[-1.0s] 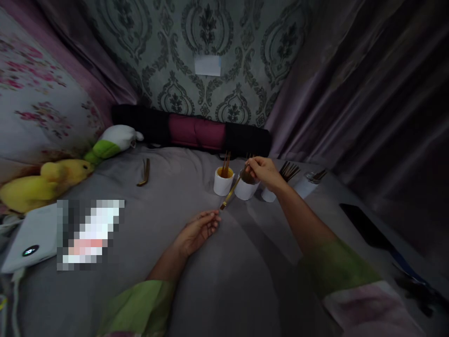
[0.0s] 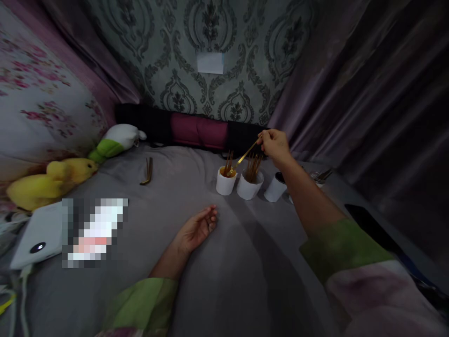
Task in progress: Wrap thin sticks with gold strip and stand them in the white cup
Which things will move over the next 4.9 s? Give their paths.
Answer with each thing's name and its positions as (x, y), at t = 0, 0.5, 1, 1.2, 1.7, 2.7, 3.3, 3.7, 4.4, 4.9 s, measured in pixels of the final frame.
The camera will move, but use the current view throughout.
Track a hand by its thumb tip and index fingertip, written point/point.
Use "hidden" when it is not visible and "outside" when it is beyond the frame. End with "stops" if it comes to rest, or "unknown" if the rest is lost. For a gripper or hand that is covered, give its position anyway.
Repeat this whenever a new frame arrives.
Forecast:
slim gold utensil: (250, 150) (240, 158) (235, 163) (235, 163) (233, 166) (231, 167) (231, 167) hidden hidden hidden
right hand: (263, 130)/(257, 136) (251, 137)/(247, 142) (242, 145)/(237, 150) (241, 147)/(236, 152) (239, 151)/(234, 157) (236, 155)/(232, 160) (238, 155)/(234, 159) (243, 153)/(239, 157) (253, 160)/(247, 164) (249, 176)/(243, 181)

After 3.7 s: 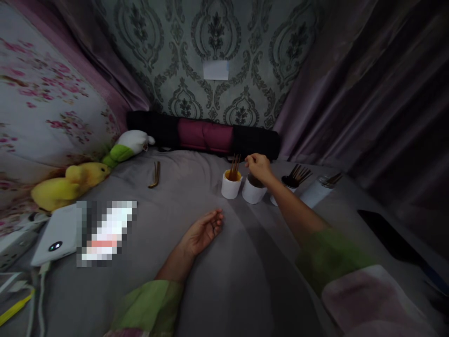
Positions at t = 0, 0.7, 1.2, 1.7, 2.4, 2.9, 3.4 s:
left hand: (217, 214)/(221, 211) (218, 214)/(221, 211) (217, 215)/(221, 212) (217, 215)/(220, 213) (217, 214)/(221, 212) (217, 213)/(220, 212) (206, 199)/(207, 198)
right hand: (248, 157)/(244, 161) (258, 164)/(252, 168) (254, 180)/(248, 185) (238, 199)/(233, 204) (234, 206)/(229, 212) stops

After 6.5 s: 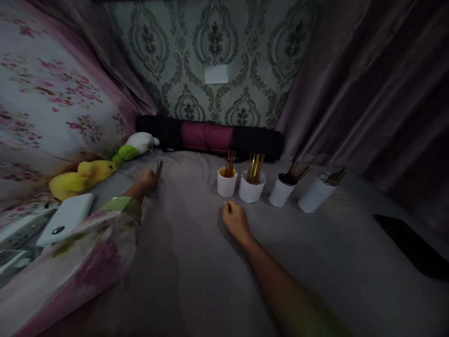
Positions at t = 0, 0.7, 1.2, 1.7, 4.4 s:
left hand: (156, 181)/(156, 181) (155, 181)/(155, 181) (155, 181)/(155, 182) (156, 180)/(156, 181) (171, 177)/(172, 173)

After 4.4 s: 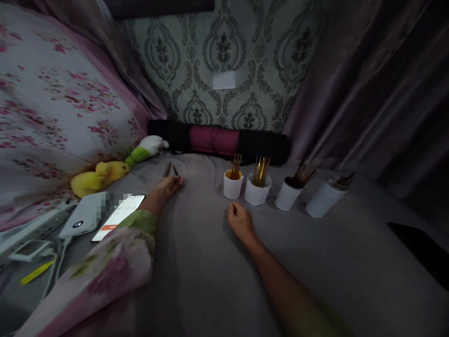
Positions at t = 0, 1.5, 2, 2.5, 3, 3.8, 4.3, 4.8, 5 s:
slim gold utensil: (176, 174) (202, 187) (206, 191) (211, 185) (221, 184) (229, 201) stops
left hand: (179, 178)/(180, 174) (208, 197)/(209, 193) (214, 205)/(215, 201) (215, 210)/(218, 203) (216, 214)/(221, 207) (212, 218)/(221, 210) (212, 217)/(221, 210) stops
right hand: (230, 205)/(228, 213) (230, 206)/(228, 213) (231, 205)/(227, 212) (229, 208)/(225, 199) (231, 203)/(226, 197) (235, 196)/(227, 197) (232, 198)/(228, 198) stops

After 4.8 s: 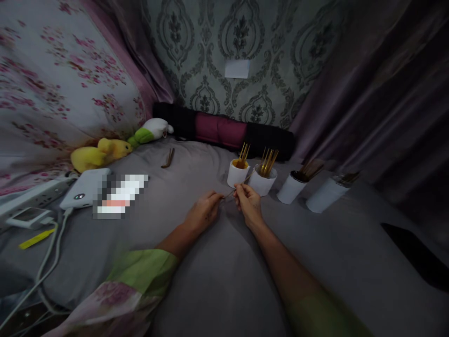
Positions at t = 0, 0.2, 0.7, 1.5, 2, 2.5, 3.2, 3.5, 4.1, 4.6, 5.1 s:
slim gold utensil: (235, 189) (235, 189) (237, 188) (239, 188) (240, 187) (243, 186) (244, 187) (245, 185) (248, 184) (248, 183) (255, 170)
left hand: (220, 201)/(227, 198) (221, 201)/(227, 198) (222, 201)/(227, 199) (225, 202)/(227, 199) (226, 206)/(228, 199) (229, 205)/(232, 201) (231, 209)/(234, 204) (231, 209)/(233, 204) (232, 209)/(234, 205) (231, 207)/(233, 204) (226, 201)/(230, 201)
right hand: (238, 185)/(234, 186) (239, 185)/(234, 186) (239, 185)/(235, 187) (240, 185)/(235, 186) (241, 186)/(237, 187) (243, 186)/(239, 188) (247, 183)/(241, 185) (254, 174)/(248, 178) (264, 161)/(259, 166) (264, 160)/(262, 166) (274, 143)/(271, 151)

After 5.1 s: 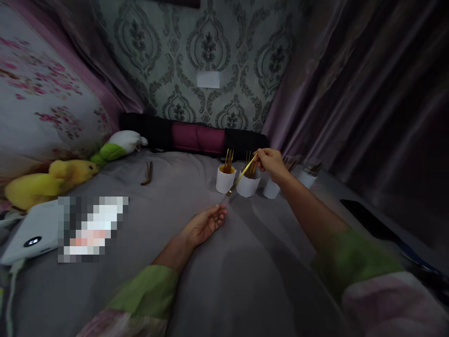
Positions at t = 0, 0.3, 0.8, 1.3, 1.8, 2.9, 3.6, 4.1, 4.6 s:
slim gold utensil: (243, 173) (247, 159) (246, 150) (240, 155) (236, 160) (232, 163) (231, 164) (231, 163) hidden
right hand: (256, 147)/(255, 154) (263, 135)/(260, 142) (261, 128)/(257, 134) (252, 133)/(248, 138) (243, 139)/(240, 144) (237, 150)/(234, 154) (236, 152)/(233, 156) (237, 152)/(233, 156) (241, 150)/(238, 155)

